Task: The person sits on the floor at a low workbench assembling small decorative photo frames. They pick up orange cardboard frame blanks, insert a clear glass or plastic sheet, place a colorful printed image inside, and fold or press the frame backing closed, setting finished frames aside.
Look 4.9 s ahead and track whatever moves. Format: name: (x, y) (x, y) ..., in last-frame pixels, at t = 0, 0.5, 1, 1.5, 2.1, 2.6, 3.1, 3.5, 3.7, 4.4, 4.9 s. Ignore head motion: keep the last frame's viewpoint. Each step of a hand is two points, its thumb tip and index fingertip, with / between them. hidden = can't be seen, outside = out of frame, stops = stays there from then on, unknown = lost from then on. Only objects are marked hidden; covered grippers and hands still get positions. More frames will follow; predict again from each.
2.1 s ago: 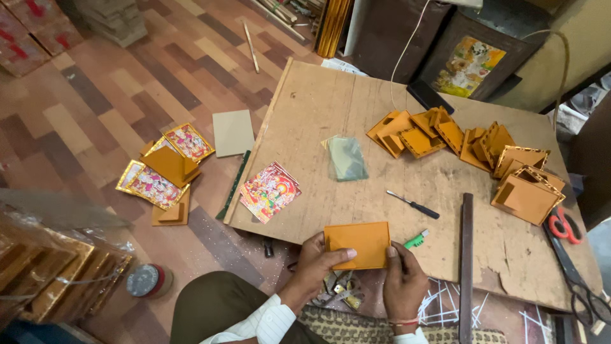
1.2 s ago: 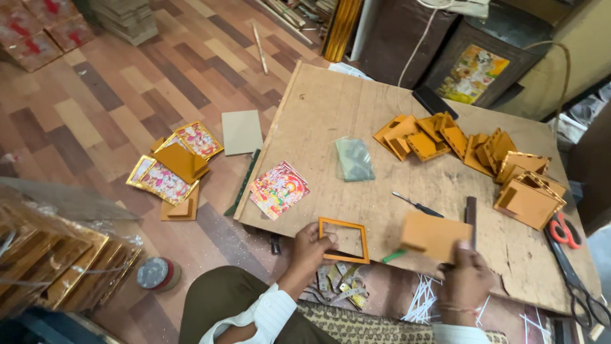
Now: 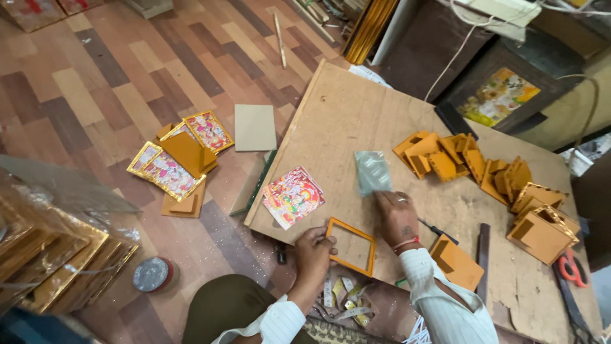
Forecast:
gold-edged orange frame rim: (349, 247) (349, 246) (369, 246) (372, 256) (370, 253) (362, 251) (353, 247) (354, 247) (354, 247) (355, 252) (351, 251)
clear plastic sheet: (372, 173) (372, 175) (430, 238) (373, 256) (371, 253) (362, 252) (353, 247) (354, 247) (354, 247) hidden hidden
colorful printed picture: (293, 197) (293, 197) (293, 197) (293, 197) (293, 197) (293, 197) (293, 197) (297, 208) (298, 201) (365, 245) (355, 247)
left hand: (332, 239)/(330, 231) (332, 238)/(329, 230) (345, 239)/(344, 230) (346, 247)/(347, 238) (345, 249)/(345, 236) (334, 243)/(333, 239) (308, 226)/(298, 194) (281, 232)/(286, 226) (285, 222)/(290, 215) (320, 235)/(325, 225) (329, 254)/(336, 236)
right hand: (379, 207)/(375, 193) (375, 207)/(372, 192) (437, 248)/(433, 241) (397, 266)/(393, 262) (394, 266)/(389, 263) (382, 261)/(391, 255) (375, 258)/(384, 256) (401, 264)/(404, 260) (402, 259)/(407, 249) (384, 261)/(384, 269) (375, 263)/(386, 259)

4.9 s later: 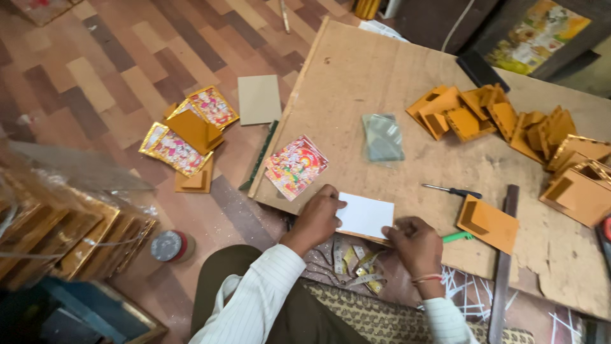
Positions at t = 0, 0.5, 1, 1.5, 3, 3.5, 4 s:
gold-edged orange frame rim: (364, 220) (361, 217) (362, 218) (367, 218) (367, 216) (357, 242) (327, 290)
orange frame backing with stand: (488, 224) (488, 224) (489, 217) (361, 216) (364, 223) (364, 263) (327, 319)
colorful printed picture: (365, 215) (363, 215) (364, 216) (343, 207) hidden hidden hidden
left hand: (339, 223)/(345, 205) (337, 224)/(343, 206) (338, 222)/(341, 201) (332, 204)/(337, 198) (360, 219)/(342, 205) (353, 238)/(332, 199) (350, 284)/(353, 278)
right hand: (387, 230)/(400, 226) (384, 233)/(385, 218) (467, 221)/(487, 210) (364, 237)/(360, 214) (402, 238)/(400, 236) (388, 263)/(383, 259) (371, 298)/(361, 292)

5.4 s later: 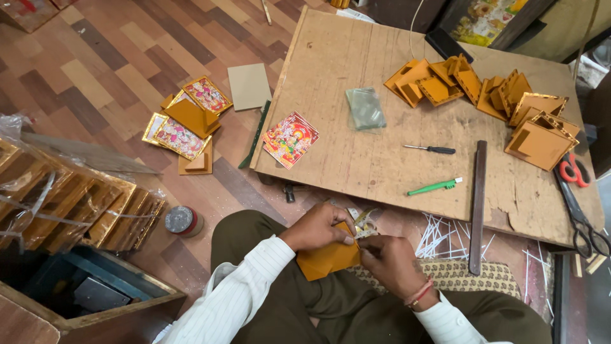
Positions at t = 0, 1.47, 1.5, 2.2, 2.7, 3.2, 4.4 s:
gold-edged orange frame rim: (328, 253) (329, 244) (330, 245) (352, 212) (352, 220) (379, 204) (182, 116)
orange frame backing with stand: (328, 253) (330, 245) (330, 246) (353, 214) (354, 222) hidden hidden
left hand: (350, 243)/(353, 235) (347, 214)/(346, 216) (346, 214)/(346, 215) (337, 182)/(338, 183) (338, 196)/(338, 196) (377, 150)/(385, 152) (176, 117)/(168, 115)
right hand: (365, 253)/(360, 244) (352, 226)/(354, 216) (352, 225)/(354, 215) (377, 241)/(365, 236) (375, 246)/(369, 237) (385, 195)/(376, 187) (380, 238)/(378, 233)

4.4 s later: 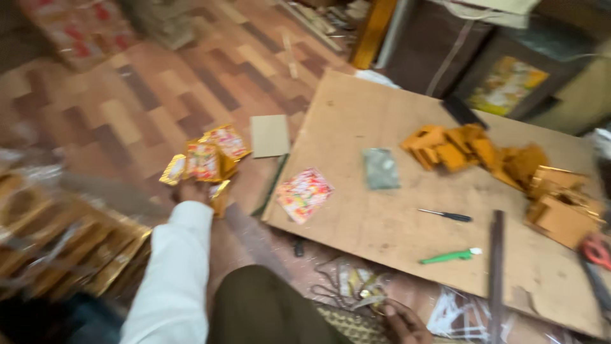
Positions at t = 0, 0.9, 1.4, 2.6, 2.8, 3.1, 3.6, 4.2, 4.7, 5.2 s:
gold-edged orange frame rim: (455, 158) (459, 150) (424, 263) (369, 312) (368, 301) (364, 301) (343, 247) (352, 245) (351, 238) (349, 235)
orange frame backing with stand: (455, 158) (460, 150) (425, 263) (370, 312) (368, 302) (364, 302) (447, 254) (464, 247) stops
left hand: (198, 163)/(191, 160) (345, 231)/(344, 223) (385, 257)/(381, 232) (381, 297)/(381, 270) (379, 284)/(375, 261) (373, 272)/(371, 266) (322, 230)/(322, 224) (329, 247)/(324, 240) (331, 247)/(325, 239) (332, 243)/(326, 236)
right hand: (390, 304)/(388, 297) (457, 157)/(458, 152) (468, 262)/(463, 255) (399, 280)/(388, 280) (395, 285)/(391, 280) (386, 288)/(389, 277) (475, 266)/(476, 261) (383, 200)/(386, 175) (389, 194)/(384, 186) (399, 185)/(388, 177)

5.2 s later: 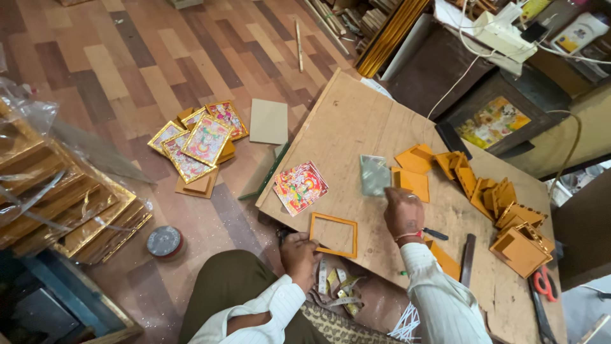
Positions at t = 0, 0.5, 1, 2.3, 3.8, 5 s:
gold-edged orange frame rim: (333, 235) (355, 239) (365, 251) (354, 253) (305, 312) (311, 300)
clear plastic sheet: (376, 178) (368, 252) (367, 251) (355, 253) (305, 312) (311, 300)
left hand: (316, 241)/(310, 233) (334, 244)/(331, 238) (339, 253)/(338, 247) (333, 251)/(334, 251) (330, 307)/(340, 290) (336, 278)/(337, 274)
right hand: (391, 195)/(383, 186) (400, 263)/(401, 257) (391, 270)/(391, 264) (378, 272)/(377, 267) (345, 312)/(337, 310) (349, 295)/(341, 292)

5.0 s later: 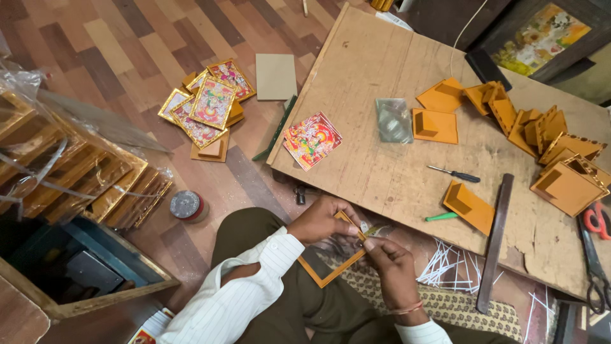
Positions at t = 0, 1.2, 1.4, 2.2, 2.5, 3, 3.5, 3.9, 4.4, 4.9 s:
gold-edged orange frame rim: (332, 250) (377, 221) (377, 214) (380, 199) (383, 200) (376, 192) (384, 204) (381, 201) (370, 189) (351, 191)
clear plastic sheet: (332, 250) (377, 221) (377, 214) (380, 197) (383, 200) (376, 192) (382, 202) (381, 201) (370, 189) hidden
left hand: (356, 228)/(357, 224) (355, 218)/(356, 216) (353, 214)/(353, 213) (357, 213)/(360, 210) (357, 210)/(361, 208) (342, 193)/(351, 197) (359, 214)/(366, 202) (357, 209)/(361, 197) (342, 193)/(350, 186) (344, 198)/(347, 198)
right hand: (370, 244)/(362, 242) (399, 227)/(393, 231) (402, 220)/(394, 224) (365, 185)/(418, 196) (406, 193)/(407, 200) (364, 200)/(402, 197) (389, 191)/(407, 205) (406, 187)/(405, 198) (362, 193)/(403, 191) (356, 169)/(364, 158)

